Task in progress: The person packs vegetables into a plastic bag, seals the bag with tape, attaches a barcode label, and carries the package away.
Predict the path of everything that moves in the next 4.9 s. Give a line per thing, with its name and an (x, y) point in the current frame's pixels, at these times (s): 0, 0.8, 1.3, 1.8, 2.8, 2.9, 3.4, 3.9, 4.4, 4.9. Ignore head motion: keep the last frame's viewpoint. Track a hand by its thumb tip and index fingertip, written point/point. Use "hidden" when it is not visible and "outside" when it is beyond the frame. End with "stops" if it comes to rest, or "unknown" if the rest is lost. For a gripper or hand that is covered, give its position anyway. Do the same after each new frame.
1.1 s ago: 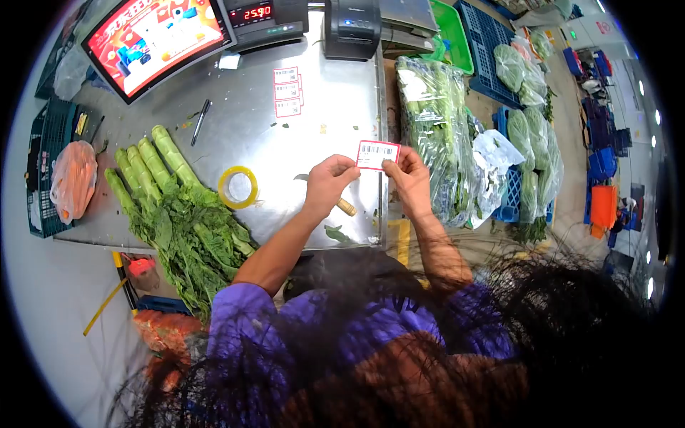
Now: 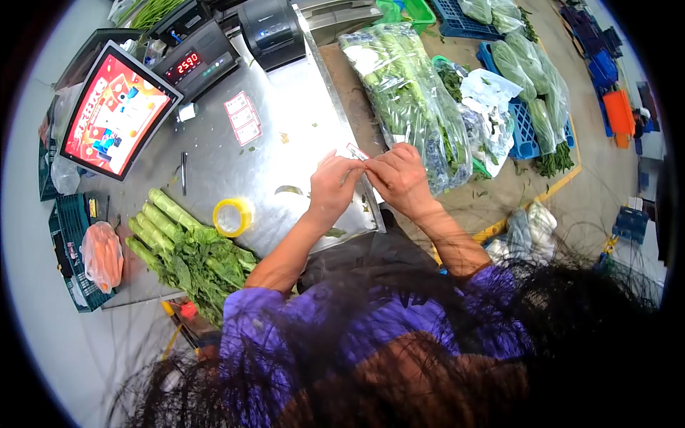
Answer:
red-bordered barcode label: (356, 153) (347, 151) (435, 66) (393, 46) (396, 48) (396, 48) (396, 48) (398, 46) (401, 51) (442, 76)
clear plastic bag of celtuce: (408, 102) (408, 102) (408, 102) (408, 102) (408, 102) (408, 102) (408, 102) (410, 96) (423, 97) (455, 113)
white label backing paper: hidden hidden hidden (297, 215) (378, 213) (398, 198) hidden hidden hidden hidden
left hand: (360, 169)/(361, 166) (351, 161)/(350, 158) (302, 174)/(302, 174) (292, 221)/(292, 221) (375, 217)/(374, 216) (393, 201)/(391, 200) (486, 185)/(488, 180) (374, 98)/(377, 100) (385, 85)/(388, 89) (438, 84)/(440, 88)
right hand: (371, 171)/(369, 164) (362, 162)/(360, 156) (448, 69)/(448, 74) (390, 62)/(392, 55) (406, 86)/(411, 68) (420, 114)/(421, 97) (499, 176)/(490, 171) (469, 116)/(463, 116) (466, 82)/(457, 98) (483, 98)/(475, 113)

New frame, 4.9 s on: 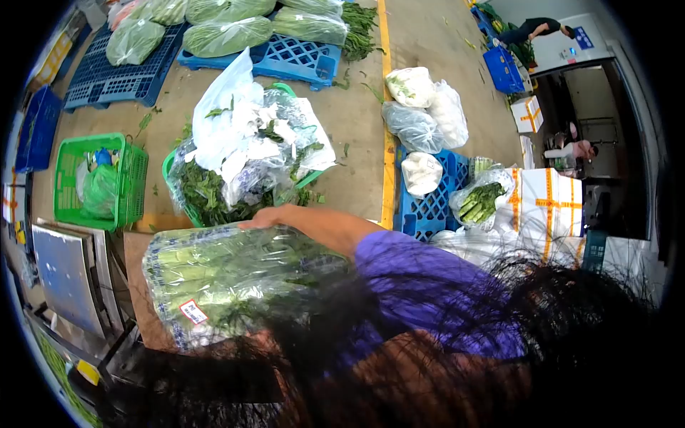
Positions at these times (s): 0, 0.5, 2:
red-bordered barcode label: (193, 311) (285, 196) (455, 71)
clear plastic bag of celtuce: (244, 280) (323, 179) (436, 73)
left hand: (201, 311)/(207, 305) (298, 175)/(304, 174) (439, 59)/(438, 64)
right hand: (239, 227)/(257, 224) (363, 137)/(364, 146) (443, 86)/(438, 93)

